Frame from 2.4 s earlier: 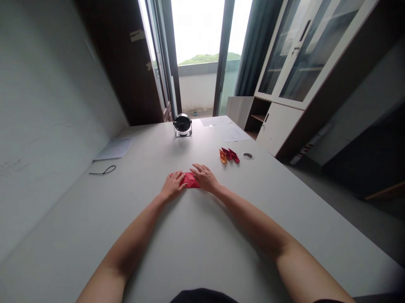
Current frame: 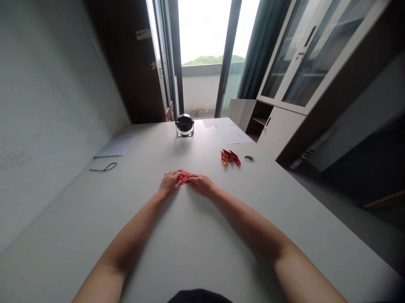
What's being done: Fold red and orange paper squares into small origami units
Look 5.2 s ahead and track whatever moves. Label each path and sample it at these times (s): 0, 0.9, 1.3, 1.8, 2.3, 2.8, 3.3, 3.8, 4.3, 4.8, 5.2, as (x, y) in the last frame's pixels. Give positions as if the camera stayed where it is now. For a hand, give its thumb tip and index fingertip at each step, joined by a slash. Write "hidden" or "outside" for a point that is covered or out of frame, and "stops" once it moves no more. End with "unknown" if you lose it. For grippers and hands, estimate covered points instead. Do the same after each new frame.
red origami paper: (184, 176) (188, 177) (187, 178) (189, 183) (187, 175) (187, 175) (186, 175) (184, 182) (184, 183) (189, 176) (190, 178)
left hand: (182, 181)/(184, 175) (185, 183)/(185, 173) (185, 183)/(184, 173) (188, 186)/(190, 173) (182, 175)/(179, 164) (178, 172)/(179, 165) (181, 172)/(182, 167) (178, 172)/(179, 172) (179, 173)/(179, 176) (182, 172)/(185, 172) (186, 178)/(188, 178)
right hand: (190, 183)/(184, 181) (193, 179)/(193, 172) (192, 179)/(190, 177) (193, 180)/(195, 180) (196, 173)/(198, 175) (198, 172)/(199, 173) (197, 172)/(199, 173) (195, 181)/(194, 178) (193, 185)/(186, 181) (194, 176)/(191, 174) (193, 174)/(193, 175)

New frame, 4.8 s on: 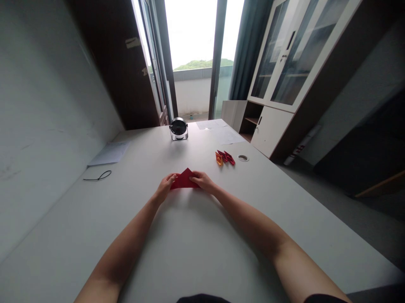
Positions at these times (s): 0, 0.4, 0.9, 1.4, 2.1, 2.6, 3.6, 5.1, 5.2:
red origami paper: (185, 179) (186, 181) (188, 182) (183, 180) (175, 182) (177, 179) (182, 181) stops
left hand: (177, 176)/(181, 175) (182, 182)/(184, 181) (181, 181)/(181, 186) (179, 179)/(181, 182) (170, 173)/(171, 175) (171, 174)/(171, 174) (174, 175)/(174, 175) (180, 179)/(181, 176) unknown
right hand: (189, 179)/(187, 177) (189, 177)/(188, 178) (189, 178)/(186, 180) (188, 179)/(186, 181) (189, 178)/(187, 182) (183, 183)/(183, 184) (187, 181)/(184, 180) (191, 177)/(188, 178) (191, 178)/(186, 177)

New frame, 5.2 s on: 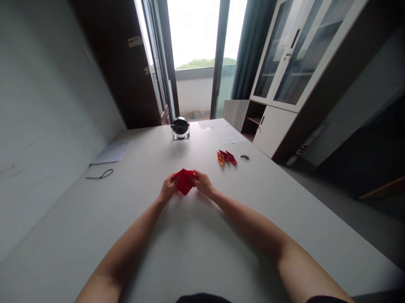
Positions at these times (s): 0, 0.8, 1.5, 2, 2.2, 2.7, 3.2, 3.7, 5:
red origami paper: (184, 182) (185, 185) (186, 183) (183, 186) (182, 187) (182, 190) (185, 189) (185, 190) (188, 188)
right hand: (192, 177)/(188, 176) (190, 184)/(187, 181) (195, 179)/(192, 178) (190, 186)/(188, 185) (189, 185)/(188, 185) (187, 185)/(186, 187) (190, 181)/(190, 183) (190, 182)/(192, 183) (192, 179)/(195, 180)

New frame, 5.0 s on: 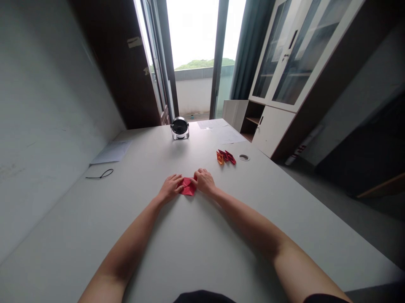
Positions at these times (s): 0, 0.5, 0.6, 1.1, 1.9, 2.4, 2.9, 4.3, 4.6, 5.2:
red origami paper: (188, 187) (191, 188) (189, 187) (184, 176) (181, 183) (181, 184) (183, 183) (187, 183) (188, 180) (182, 172)
left hand: (184, 187)/(185, 178) (182, 182)/(183, 184) (181, 180)/(182, 182) (176, 175)/(177, 175) (180, 178)/(181, 175) (182, 178)/(182, 178) (184, 180)/(185, 179) (183, 177)/(184, 184) (184, 178)/(185, 183) (180, 175)/(181, 181)
right hand: (191, 178)/(195, 179) (190, 176)/(192, 178) (191, 173)/(193, 176) (189, 177)/(190, 176) (189, 180)/(189, 181) (187, 179)/(188, 177) (190, 174)/(194, 179) (191, 173)/(193, 182) (189, 174)/(191, 182) (186, 180)/(186, 183)

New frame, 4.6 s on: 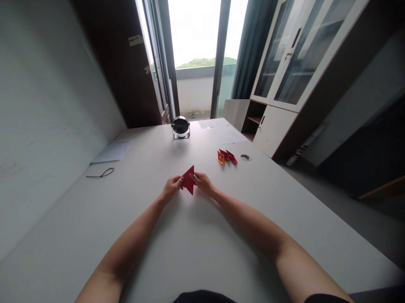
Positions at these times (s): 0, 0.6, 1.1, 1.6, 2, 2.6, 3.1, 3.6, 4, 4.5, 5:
red origami paper: (189, 180) (182, 172) (181, 173) (185, 176) (190, 180) (184, 177) (187, 181) stops
left hand: (184, 177)/(185, 183) (180, 175)/(181, 180) (179, 175)/(180, 177) (181, 177)/(183, 180) (185, 179)/(184, 174) (179, 178)/(183, 174) (185, 180)/(185, 174) (187, 182)/(187, 177) (187, 182)/(186, 179) stops
right hand: (190, 174)/(191, 182) (187, 180)/(186, 183) (187, 180)/(191, 186) (189, 178)/(191, 183) (191, 177)/(190, 178) (192, 178)/(187, 175) (189, 176)/(189, 173) (188, 177)/(187, 173) (190, 174)/(192, 178) stops

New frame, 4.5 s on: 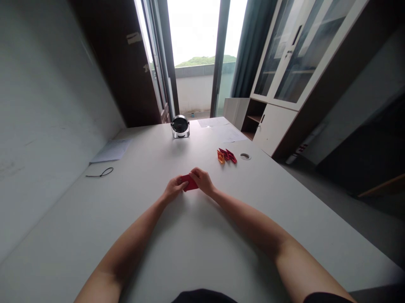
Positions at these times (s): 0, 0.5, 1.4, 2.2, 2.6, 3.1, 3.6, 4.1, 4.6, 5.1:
red origami paper: (189, 183) (188, 181) (184, 176) (183, 175) (186, 175) (185, 176) (187, 179) (185, 182) (185, 183) (186, 187)
left hand: (189, 182)/(188, 182) (187, 180)/(187, 181) (178, 173)/(182, 176) (178, 175)/(180, 171) (182, 178)/(183, 176) (182, 177)/(181, 172) (183, 179)/(185, 177) (182, 177)/(184, 178) (182, 177)/(182, 179) (185, 180)/(186, 183)

